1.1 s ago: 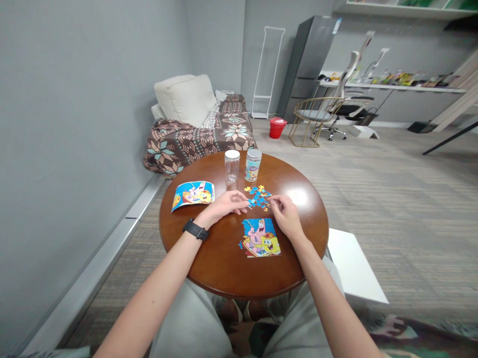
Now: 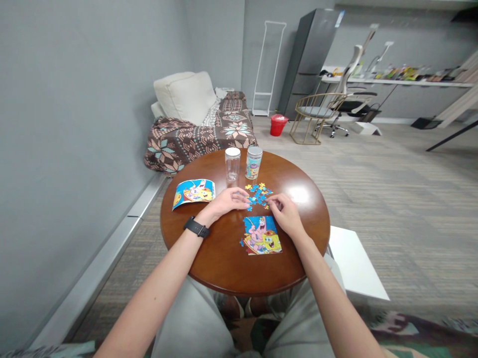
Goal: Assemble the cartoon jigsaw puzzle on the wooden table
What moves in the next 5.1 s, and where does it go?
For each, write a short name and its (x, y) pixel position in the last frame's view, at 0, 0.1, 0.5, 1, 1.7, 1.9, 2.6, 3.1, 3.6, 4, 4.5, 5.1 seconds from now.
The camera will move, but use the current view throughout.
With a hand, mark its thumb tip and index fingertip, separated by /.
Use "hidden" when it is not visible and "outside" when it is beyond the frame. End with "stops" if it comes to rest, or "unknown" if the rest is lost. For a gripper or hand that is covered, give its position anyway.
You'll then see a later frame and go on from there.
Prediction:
blue jigsaw piece: (249, 209) (249, 209) (247, 208) (249, 208) (243, 206) (239, 207) (239, 207) (239, 208) (241, 205) (244, 205) (245, 204) (244, 215)
left hand: (252, 208)/(248, 198) (253, 207)/(248, 199) (250, 207)/(249, 198) (249, 207)/(248, 197) (245, 202)/(246, 198) (244, 202)/(245, 197) (241, 203)/(245, 199) (241, 203)/(243, 198) (242, 202)/(244, 198) (250, 202)/(247, 197) (249, 207)/(244, 198) (248, 213)/(246, 212)
right hand: (270, 202)/(267, 204) (270, 202)/(267, 204) (270, 202)/(267, 204) (270, 202)/(267, 205) (272, 200)/(269, 203) (284, 196)/(279, 196) (283, 197)/(279, 198) (280, 198)/(276, 199) (278, 198)/(275, 200) stops

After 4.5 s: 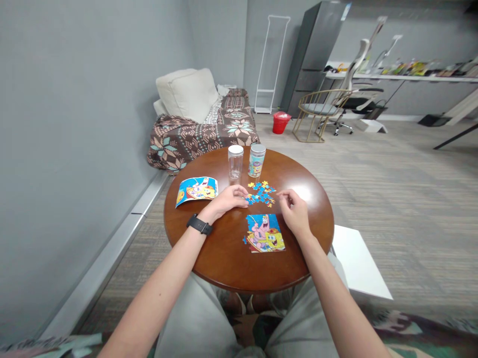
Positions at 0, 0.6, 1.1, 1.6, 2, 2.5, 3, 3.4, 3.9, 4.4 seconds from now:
blue jigsaw piece: (248, 202) (247, 212) (244, 239) (239, 213) stops
left hand: (252, 204)/(247, 196) (251, 211)/(249, 209) (238, 242)/(244, 244) (239, 218)/(237, 221) (239, 186)/(240, 187) (236, 190)/(241, 190) (237, 192)/(242, 192) (238, 192)/(243, 192) (251, 240)/(249, 239) (246, 246)/(245, 246)
right hand: (281, 197)/(277, 198) (279, 198)/(275, 199) (278, 198)/(274, 199) (284, 201)/(277, 197) (281, 200)/(275, 190) (278, 200)/(274, 194) (282, 199)/(279, 196) (286, 201)/(282, 196) (280, 204)/(279, 203) (284, 210)/(281, 209)

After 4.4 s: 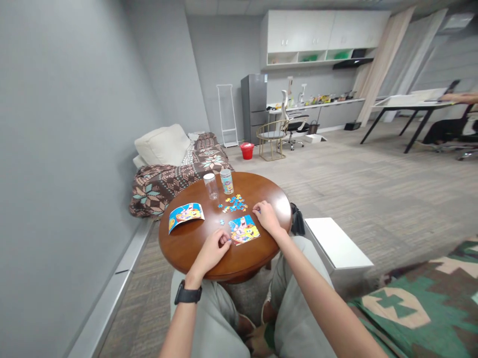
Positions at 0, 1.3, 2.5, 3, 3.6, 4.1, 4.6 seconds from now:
right hand: (255, 210)/(254, 211) (250, 213)/(248, 216) (238, 234)/(236, 235) (242, 225)/(241, 228) (241, 227)/(239, 229) stops

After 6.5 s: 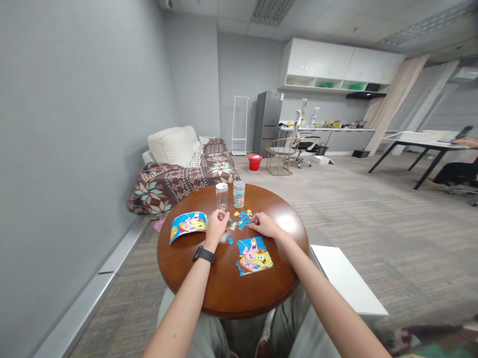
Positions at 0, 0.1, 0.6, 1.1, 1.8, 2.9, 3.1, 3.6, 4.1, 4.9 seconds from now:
left hand: (228, 214)/(226, 217) (228, 218)/(227, 216) (231, 228)/(233, 218) (227, 227)/(232, 218) (229, 227)/(232, 220) (230, 232)/(233, 226) (235, 233)/(236, 225) (232, 227)/(230, 220) (229, 227)/(229, 221) (239, 231)/(237, 222)
right hand: (250, 227)/(252, 224) (247, 226)/(249, 223) (248, 225)/(248, 224) (249, 220)/(245, 222) (248, 223)/(246, 225) (239, 231)/(237, 228) (240, 232)/(237, 229) (241, 232)/(239, 229) (244, 228)/(244, 228) (241, 223)/(240, 219)

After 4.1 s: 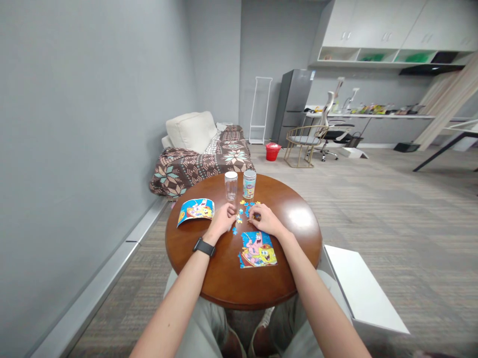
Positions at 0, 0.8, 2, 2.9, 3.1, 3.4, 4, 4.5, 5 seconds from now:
left hand: (235, 216)/(236, 211) (245, 222)/(244, 212) (237, 210)/(237, 210) (238, 212)/(236, 208) (238, 210)/(236, 209) (241, 213)/(240, 208) (246, 215)/(240, 211) stops
right hand: (251, 219)/(250, 220) (247, 214)/(247, 210) (249, 220)/(247, 218) (252, 219)/(250, 216) (249, 220)/(250, 219) (249, 219)/(249, 217) stops

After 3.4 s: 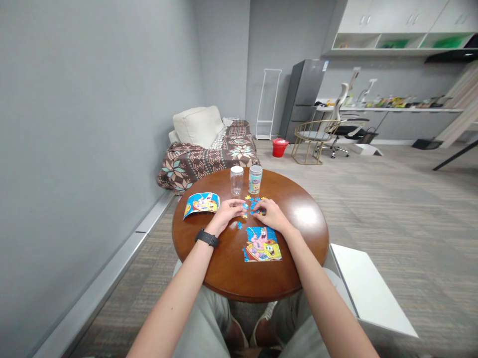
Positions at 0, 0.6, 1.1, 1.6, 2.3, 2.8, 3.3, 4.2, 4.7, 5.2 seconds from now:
right hand: (254, 214)/(254, 212) (250, 209)/(253, 210) (252, 208)/(251, 209) (253, 210)/(254, 208) (249, 222)/(250, 221) (249, 219)/(252, 218) (251, 211)/(251, 211) (257, 205)/(257, 202) stops

